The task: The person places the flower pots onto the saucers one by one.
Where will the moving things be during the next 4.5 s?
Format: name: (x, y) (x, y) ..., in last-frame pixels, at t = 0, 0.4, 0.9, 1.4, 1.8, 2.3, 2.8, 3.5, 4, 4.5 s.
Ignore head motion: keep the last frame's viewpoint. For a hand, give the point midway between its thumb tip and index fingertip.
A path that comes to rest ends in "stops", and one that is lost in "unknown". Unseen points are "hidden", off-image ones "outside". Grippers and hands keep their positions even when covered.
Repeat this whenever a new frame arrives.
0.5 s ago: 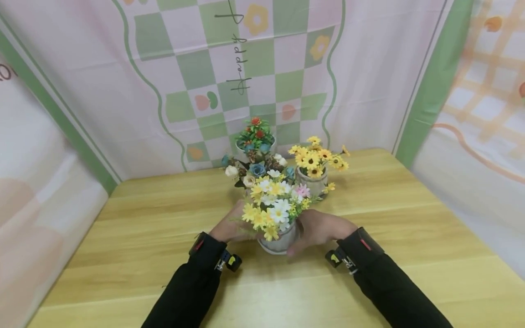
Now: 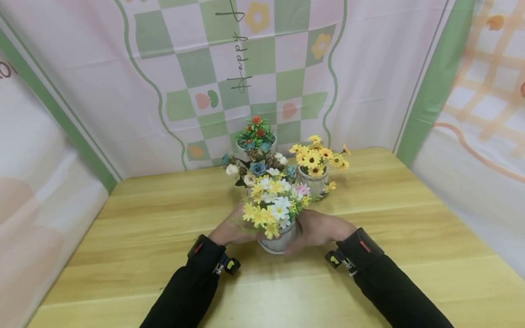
pot of yellow and white daisies with saucer: (276, 216) (275, 215) (274, 215) (270, 217) (257, 221) (239, 225) (222, 226) (208, 222) (203, 213) (201, 204)
right hand: (289, 225) (301, 246) (285, 236) (288, 245) (283, 254) (268, 256) (252, 254) (237, 248) (230, 237) (226, 219)

